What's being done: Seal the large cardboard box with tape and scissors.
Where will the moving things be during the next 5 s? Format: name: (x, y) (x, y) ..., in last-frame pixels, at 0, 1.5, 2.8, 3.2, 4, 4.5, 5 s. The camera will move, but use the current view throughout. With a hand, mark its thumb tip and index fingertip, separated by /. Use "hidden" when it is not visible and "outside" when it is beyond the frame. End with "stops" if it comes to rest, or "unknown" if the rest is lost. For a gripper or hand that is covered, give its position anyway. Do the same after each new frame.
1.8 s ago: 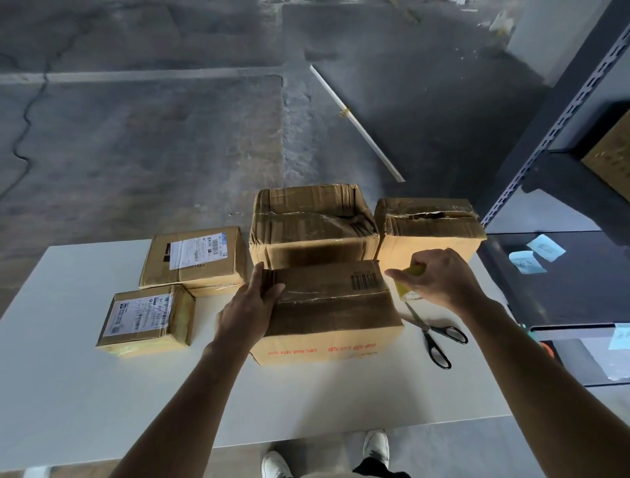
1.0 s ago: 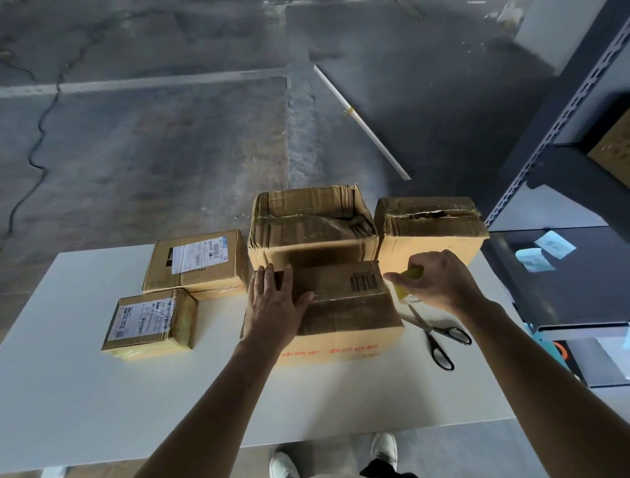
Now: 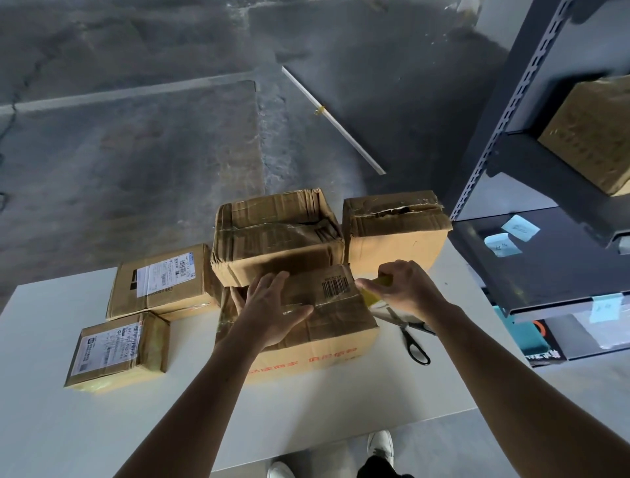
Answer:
yellow tape roll: (375, 291) (373, 292) (366, 293) (366, 293) (366, 293) (366, 293) (389, 291)
left hand: (311, 306)/(285, 268) (307, 291)/(289, 274) (231, 294)/(235, 286) (228, 294)/(234, 283) (230, 295)/(235, 287) (250, 289)/(236, 265) (367, 336)/(353, 268)
right hand: (360, 280)/(385, 291) (365, 274)/(384, 294) (237, 324)/(259, 284) (230, 325)/(249, 284) (330, 302)/(338, 265) (337, 288)/(344, 253) (377, 276)/(384, 272)

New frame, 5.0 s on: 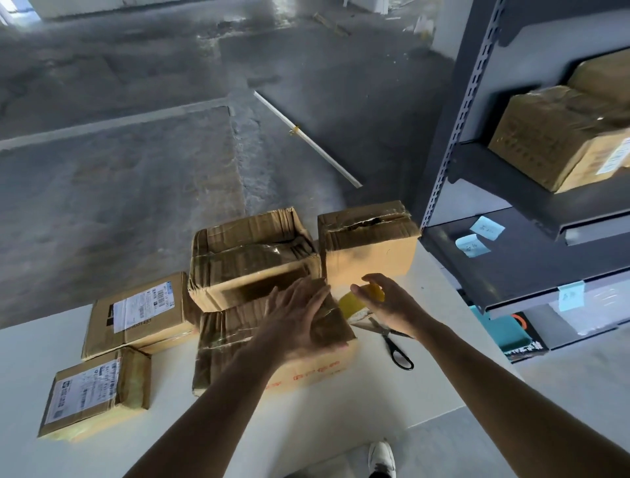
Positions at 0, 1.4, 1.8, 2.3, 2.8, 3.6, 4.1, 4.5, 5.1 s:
yellow tape roll: (360, 301) (384, 294) (398, 288) (399, 287) (386, 295) (384, 295) (388, 296) (386, 300) (384, 301)
black-handled scissors: (388, 336) (388, 336) (388, 336) (388, 336) (388, 336) (383, 335) (389, 349) (393, 349) (402, 364)
left hand: (345, 347)/(328, 282) (347, 349)/(340, 292) (380, 294)/(365, 271) (384, 283)/(372, 288) (390, 285)/(384, 289) (383, 284)/(376, 291) (384, 284)/(381, 292) (383, 285)/(376, 289) (380, 286)/(370, 283)
right hand: (350, 287)/(359, 283) (352, 300)/(386, 280) (360, 299)/(388, 278) (357, 298)/(384, 275) (378, 333)/(409, 307) (402, 370)/(400, 351) (411, 356)/(401, 342) (404, 359)/(396, 367) (417, 392)/(396, 372)

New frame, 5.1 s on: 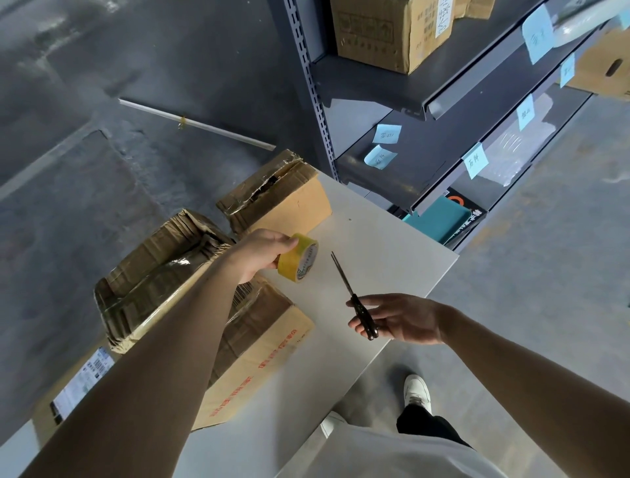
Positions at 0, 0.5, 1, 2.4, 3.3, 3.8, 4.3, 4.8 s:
yellow tape roll: (297, 257) (297, 256) (301, 254) (299, 252) (300, 250) (291, 236) (283, 231) (315, 219)
black-handled scissors: (354, 299) (350, 307) (329, 308) (307, 298) (306, 300) (318, 293) (341, 294) (355, 268)
left hand: (297, 242)/(293, 243) (297, 240)/(293, 243) (301, 237)/(299, 240) (307, 236)/(303, 238) (306, 233)/(305, 237) (297, 221)/(300, 223) (293, 221)/(294, 221) (317, 226)/(313, 227)
right hand: (367, 318)/(348, 310) (359, 309)/(345, 320) (335, 311)/(324, 318) (305, 304)/(305, 305) (303, 305)/(302, 306) (308, 294)/(311, 302) (333, 317)/(343, 298) (363, 274)/(361, 251)

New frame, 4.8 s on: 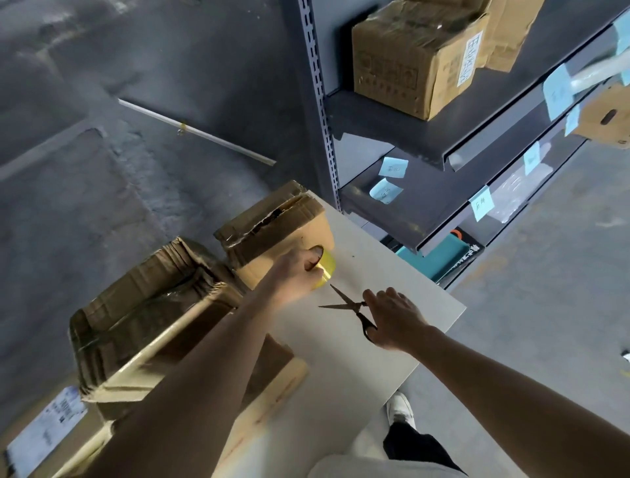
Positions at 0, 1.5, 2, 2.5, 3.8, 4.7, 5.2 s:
large cardboard box with red print: (246, 386) (246, 386) (246, 386) (246, 386) (219, 410) (225, 406) (223, 401)
yellow tape roll: (321, 266) (303, 293) (308, 302) (302, 298) stops
black-handled scissors: (355, 309) (363, 299) (360, 296) (375, 293) stops
left hand: (321, 271)/(317, 270) (310, 295)/(307, 296) (320, 292)/(310, 288) (295, 294)/(288, 295) (246, 315)/(241, 297) (246, 314)/(243, 301) (235, 317)/(239, 295)
right hand: (366, 323)/(365, 297) (380, 305)/(373, 288) (356, 311)/(363, 278) (316, 314)/(321, 280) (242, 363)/(244, 319) (247, 346)/(264, 337) (242, 340)/(257, 344)

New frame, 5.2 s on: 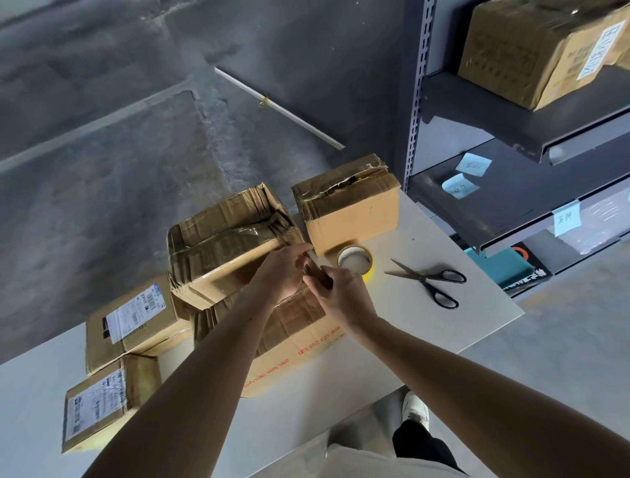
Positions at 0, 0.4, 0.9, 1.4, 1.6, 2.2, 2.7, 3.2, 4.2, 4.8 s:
left hand: (302, 257)/(309, 241) (305, 254)/(308, 241) (291, 274)/(277, 254) (271, 301)/(215, 290) (265, 303)/(221, 290) (230, 319)/(208, 295) (205, 323)/(194, 303) (191, 328)/(199, 307) (187, 321)/(186, 305) (215, 328)/(224, 346)
right hand: (307, 276)/(317, 284) (313, 267)/(327, 301) (303, 271)/(321, 262) (273, 296)/(314, 264) (279, 290)/(313, 267) (311, 269)/(316, 275) (245, 324)/(267, 263) (190, 392)/(198, 332) (295, 289)/(317, 249) (307, 279)/(325, 303)

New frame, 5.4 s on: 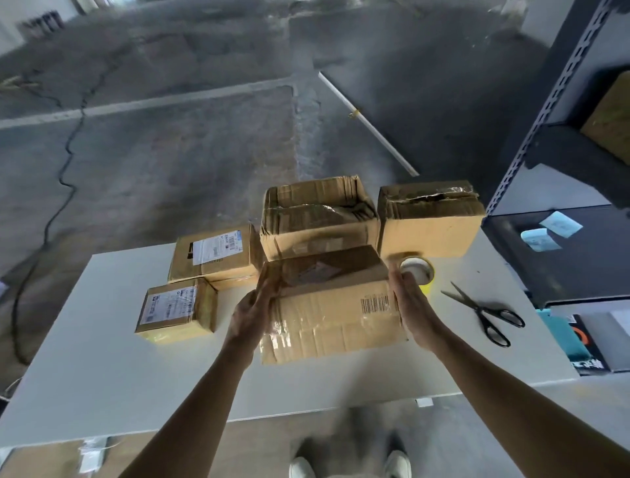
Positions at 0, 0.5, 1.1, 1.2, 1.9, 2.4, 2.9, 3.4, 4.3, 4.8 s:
left hand: (271, 277)/(279, 292) (275, 335)/(270, 310) (266, 285)/(272, 302) (266, 284)/(285, 304) (266, 291)/(279, 309) (258, 282)/(275, 286) (262, 294)/(271, 287) (266, 310)/(265, 298) (269, 286)/(267, 290) (248, 282)/(261, 296)
right hand: (386, 263)/(385, 280) (380, 312)/(372, 294) (372, 278)/(375, 288) (375, 275)/(369, 289) (378, 279)/(373, 290) (389, 271)/(375, 278) (389, 272)/(385, 272) (381, 285)/(376, 282) (367, 276)/(383, 280) (383, 271)/(383, 285)

